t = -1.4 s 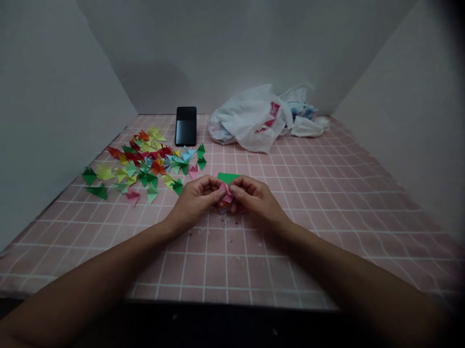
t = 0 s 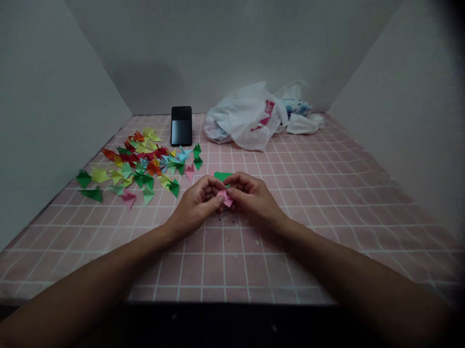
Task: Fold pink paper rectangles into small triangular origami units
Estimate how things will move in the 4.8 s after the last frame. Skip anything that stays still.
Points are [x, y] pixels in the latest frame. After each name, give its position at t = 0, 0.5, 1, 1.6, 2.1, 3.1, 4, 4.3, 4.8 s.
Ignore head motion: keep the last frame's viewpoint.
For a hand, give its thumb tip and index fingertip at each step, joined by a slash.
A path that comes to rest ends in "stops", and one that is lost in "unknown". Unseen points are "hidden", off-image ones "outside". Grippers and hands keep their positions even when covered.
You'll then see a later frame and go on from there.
left hand: [228, 197]/[223, 191] [225, 194]/[222, 188] [226, 194]/[221, 189] [229, 195]/[223, 203] [229, 194]/[221, 203] [224, 189]/[220, 197] [222, 186]/[218, 191] [223, 189]/[219, 194] [225, 191]/[221, 194]
right hand: [224, 189]/[223, 185] [225, 190]/[228, 191] [224, 193]/[225, 191] [224, 193]/[228, 193] [223, 194]/[228, 193] [215, 195]/[225, 203] [220, 192]/[227, 201] [222, 189]/[226, 200] [223, 188]/[226, 202]

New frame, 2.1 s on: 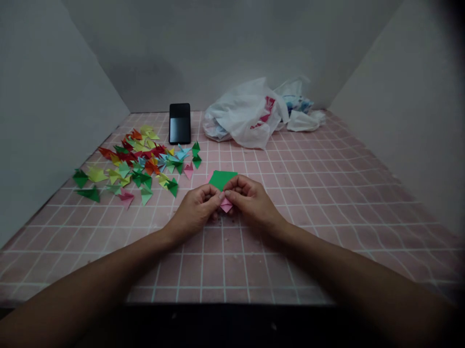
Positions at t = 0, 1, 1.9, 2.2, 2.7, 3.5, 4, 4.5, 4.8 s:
pink origami paper: [226, 204] [221, 196] [219, 194] [222, 197] [223, 199] [223, 200] [222, 199] [221, 202] [223, 203]
left hand: [228, 193]/[220, 203] [223, 188]/[219, 196] [221, 186]/[217, 191] [222, 188]/[218, 193] [224, 191]/[220, 194] [226, 192]/[220, 194] [222, 189]/[220, 195] [223, 189]/[219, 195] [226, 192]/[219, 195]
right hand: [222, 193]/[227, 192] [214, 194]/[224, 203] [219, 191]/[226, 200] [221, 188]/[225, 200] [222, 187]/[225, 201] [220, 189]/[226, 201] [221, 189]/[229, 202] [220, 192]/[228, 204] [221, 189]/[226, 203]

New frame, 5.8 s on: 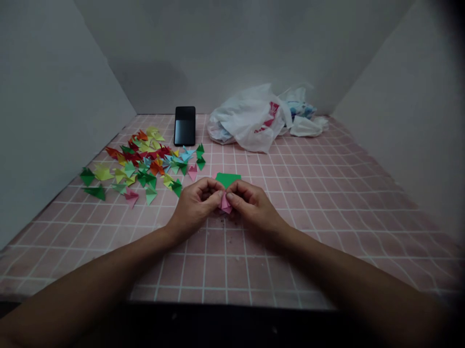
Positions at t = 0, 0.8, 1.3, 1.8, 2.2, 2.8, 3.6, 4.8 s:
right hand: [224, 195]/[230, 202] [225, 199]/[230, 207] [227, 189]/[231, 199] [225, 191]/[231, 200] [224, 192]/[231, 201] [225, 193]/[234, 203] [224, 192]/[233, 201] [227, 194]/[228, 192]

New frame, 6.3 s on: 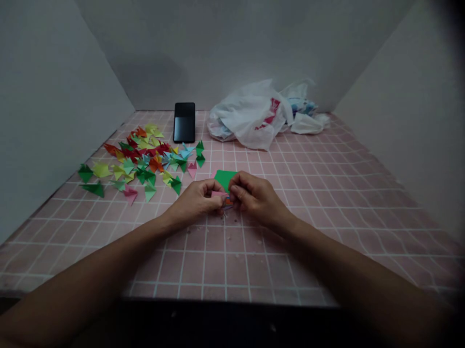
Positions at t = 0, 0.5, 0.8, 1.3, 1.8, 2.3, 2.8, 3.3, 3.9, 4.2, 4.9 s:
pink origami paper: [219, 196] [221, 194] [220, 195] [219, 196] [219, 195] [221, 193] [223, 188] [226, 185] [225, 187] stops
left hand: [229, 199]/[223, 199] [229, 194]/[221, 197] [229, 198]/[220, 199] [228, 201]/[221, 200] [230, 200]/[221, 200] [230, 194]/[223, 199] [234, 195]/[222, 201] [229, 189]/[223, 194] [230, 188]/[221, 194] [232, 190]/[223, 199] [234, 192]/[226, 197]
right hand: [231, 189]/[234, 195] [225, 193]/[229, 196] [228, 193]/[233, 199] [224, 194]/[234, 205] [224, 193]/[233, 203] [226, 190]/[234, 200] [228, 184]/[233, 193] stops

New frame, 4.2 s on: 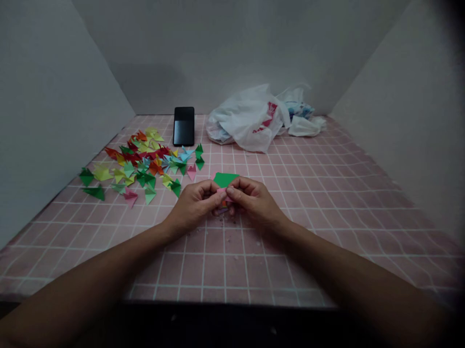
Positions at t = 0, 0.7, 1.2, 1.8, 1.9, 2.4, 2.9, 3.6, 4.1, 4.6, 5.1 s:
left hand: [231, 193]/[222, 201] [232, 195]/[225, 199] [232, 194]/[222, 199] [229, 197]/[221, 202] [229, 195]/[221, 200] [227, 189]/[218, 197] [231, 194]/[225, 196] [230, 193]/[221, 198] [224, 190]/[216, 198] stops
right hand: [225, 189]/[230, 195] [226, 186]/[232, 193] [226, 187]/[230, 194] [225, 190]/[229, 198] [228, 185]/[229, 195] [223, 191]/[231, 199] [226, 189]/[235, 197] [223, 191]/[232, 199] [220, 194]/[230, 203] [219, 194]/[228, 202] [218, 198]/[227, 206]

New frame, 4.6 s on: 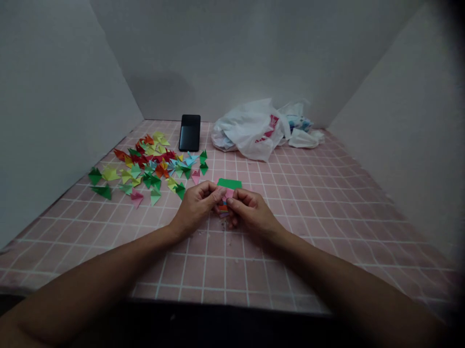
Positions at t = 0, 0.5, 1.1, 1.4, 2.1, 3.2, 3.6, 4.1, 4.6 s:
right hand: [223, 198]/[231, 207] [222, 203]/[230, 210] [232, 194]/[236, 202] [227, 195]/[232, 195] [227, 196]/[231, 194] [232, 191]/[237, 195] [234, 195]/[232, 195] [229, 194]/[231, 196] [230, 192]/[234, 199]

